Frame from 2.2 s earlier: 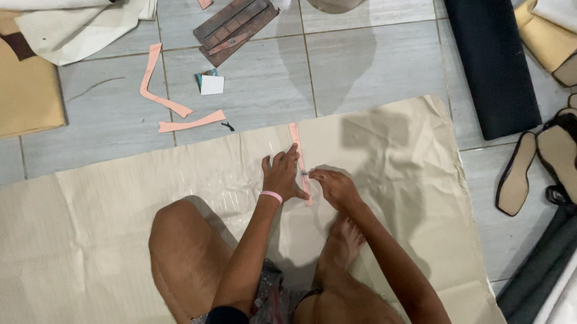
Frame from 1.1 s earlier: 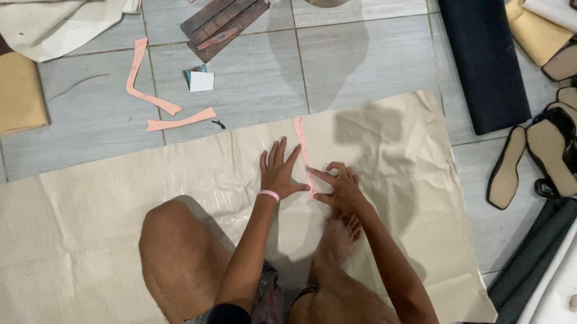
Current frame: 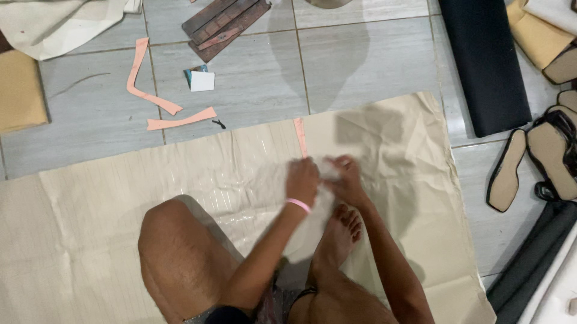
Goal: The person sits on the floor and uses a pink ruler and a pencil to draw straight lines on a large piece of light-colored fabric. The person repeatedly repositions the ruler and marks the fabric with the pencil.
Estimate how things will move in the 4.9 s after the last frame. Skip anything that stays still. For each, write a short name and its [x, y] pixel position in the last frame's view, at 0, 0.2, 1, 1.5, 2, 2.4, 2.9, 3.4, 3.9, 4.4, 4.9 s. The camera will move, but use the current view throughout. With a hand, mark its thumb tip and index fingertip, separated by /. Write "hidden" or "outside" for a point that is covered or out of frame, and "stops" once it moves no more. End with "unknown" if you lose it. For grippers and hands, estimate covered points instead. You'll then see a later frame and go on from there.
thin marking pencil: hidden hidden hidden hidden [324, 201] [327, 202] [320, 173] hidden hidden hidden hidden
left hand: [314, 187]/[309, 158] [323, 190]/[322, 170] [325, 177]/[320, 163] [315, 199]/[307, 163] [317, 197]/[307, 166] [315, 200]/[306, 163] [315, 205]/[304, 156] [314, 188]/[305, 150] [316, 192]/[309, 148] [314, 191]/[307, 147] [313, 178]/[311, 157]
right hand: [323, 178]/[328, 158] [320, 177]/[317, 161] [313, 121]/[301, 122] [326, 169]/[316, 160] [339, 208]/[329, 203] [342, 207]/[332, 203] [336, 176]/[327, 172] [325, 201]/[322, 170] [324, 201]/[320, 168] [322, 200]/[318, 168] [324, 175]/[326, 151]

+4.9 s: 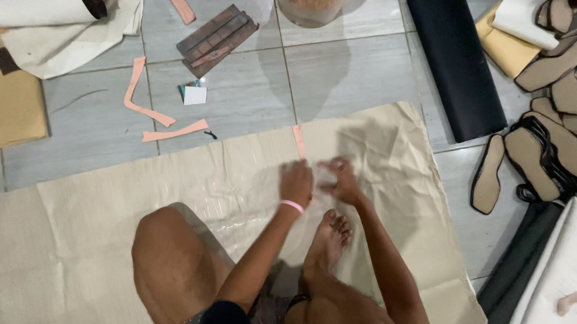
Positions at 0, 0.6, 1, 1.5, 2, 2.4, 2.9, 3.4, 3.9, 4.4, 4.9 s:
long pink ruler strip: [304, 162] [305, 164] [302, 163] [302, 166] [301, 165] [299, 168] [262, 185] [316, 161] [311, 177] [311, 177] [308, 173]
thin marking pencil: hidden [305, 189] [311, 199] [319, 212] [315, 176] [310, 175] hidden hidden hidden hidden hidden
left hand: [307, 191]/[304, 170] [321, 194]/[316, 182] [312, 181]/[307, 168] [311, 197]/[302, 157] [309, 198]/[300, 160] [306, 201]/[303, 159] [283, 173]/[271, 170] [332, 155]/[325, 156] [315, 212]/[311, 199] [299, 229]/[295, 214] [313, 205]/[300, 169]
right hand: [317, 186]/[318, 163] [313, 193]/[308, 189] [311, 127]/[299, 124] [329, 213]/[320, 209] [326, 184]/[318, 179] [322, 178]/[316, 176] [374, 188]/[372, 184] [416, 243]/[420, 242] [417, 254]/[421, 250] [366, 235]/[371, 220] [323, 212]/[317, 181]

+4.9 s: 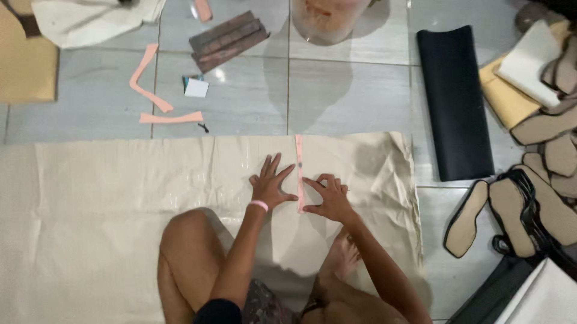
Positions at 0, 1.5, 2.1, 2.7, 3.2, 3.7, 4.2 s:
thin marking pencil: hidden hidden [291, 200] [315, 136] [308, 212] [309, 165] hidden
left hand: [296, 203]/[292, 168] [297, 198]/[305, 160] [309, 191]/[310, 172] [303, 187]/[304, 165] [300, 204]/[301, 166] [300, 205]/[301, 162] [308, 211]/[311, 166]
right hand: [304, 213]/[306, 182] [305, 187]/[311, 162] [298, 200]/[294, 196] [321, 136]/[315, 133] [317, 218]/[310, 216] [320, 172]/[313, 169] [334, 170]/[332, 169]

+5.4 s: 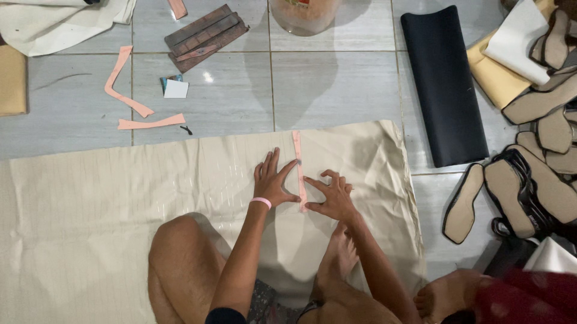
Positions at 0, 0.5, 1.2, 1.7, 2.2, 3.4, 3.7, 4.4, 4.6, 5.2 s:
thin marking pencil: [326, 181] hidden hidden [306, 135] [311, 212] hidden hidden [337, 186] [337, 186] hidden
left hand: [300, 203]/[296, 160] [309, 207]/[313, 171] [309, 205]/[315, 183] [303, 197]/[301, 165] [304, 207]/[299, 162] [304, 206]/[300, 162] [312, 208]/[307, 162] [311, 199]/[306, 155] stops
right hand: [307, 209]/[306, 181] [333, 158]/[333, 147] [310, 176]/[307, 172] [314, 141]/[309, 137] [322, 221]/[314, 220] [320, 212]/[311, 209] [345, 196]/[341, 194] [320, 214]/[318, 185] stops

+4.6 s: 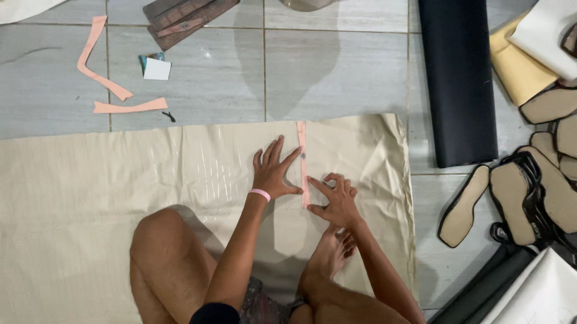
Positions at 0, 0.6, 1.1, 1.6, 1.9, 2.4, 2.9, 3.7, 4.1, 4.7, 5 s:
long pink ruler strip: [304, 165] [301, 165] [298, 160] [300, 162] [303, 165] [303, 167] [303, 166] [302, 164] [304, 164] [305, 162] [316, 163]
thin marking pencil: [330, 183] hidden hidden [296, 201] hidden hidden hidden [312, 163] [310, 155] [310, 151] [334, 163]
left hand: [301, 196]/[300, 149] [301, 198]/[297, 149] [309, 176]/[303, 159] [309, 192]/[312, 172] [310, 189]/[315, 168] [303, 202]/[298, 148] [302, 202]/[297, 147] [302, 200]/[298, 146] [302, 200]/[298, 146] [305, 198]/[299, 146] [316, 196]/[311, 145]
right hand: [310, 211]/[310, 181] [309, 211]/[307, 181] [326, 165]/[327, 155] [302, 199]/[296, 199] [314, 137]/[301, 137] [313, 149]/[304, 143] [314, 160]/[306, 150] [324, 170]/[317, 164] [324, 158]/[318, 155] [319, 156]/[317, 153] [337, 164]/[334, 161]

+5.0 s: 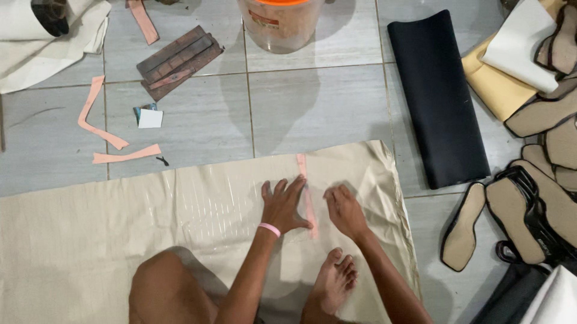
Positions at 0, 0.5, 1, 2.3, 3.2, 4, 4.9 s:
thin marking pencil: [325, 195] [335, 206] [334, 207] [340, 181] [301, 159] [324, 245] [319, 183]
left hand: [309, 230]/[301, 179] [310, 225]/[302, 178] [310, 227]/[301, 178] [321, 210]/[317, 196] [324, 205]/[318, 195] [314, 229]/[307, 180] [314, 227]/[310, 186]
right hand: [328, 196]/[325, 193] [319, 238]/[316, 204] [318, 240]/[315, 207] [327, 195]/[325, 182] [314, 157]/[303, 157] [337, 259]/[326, 252] [334, 191]/[325, 186]

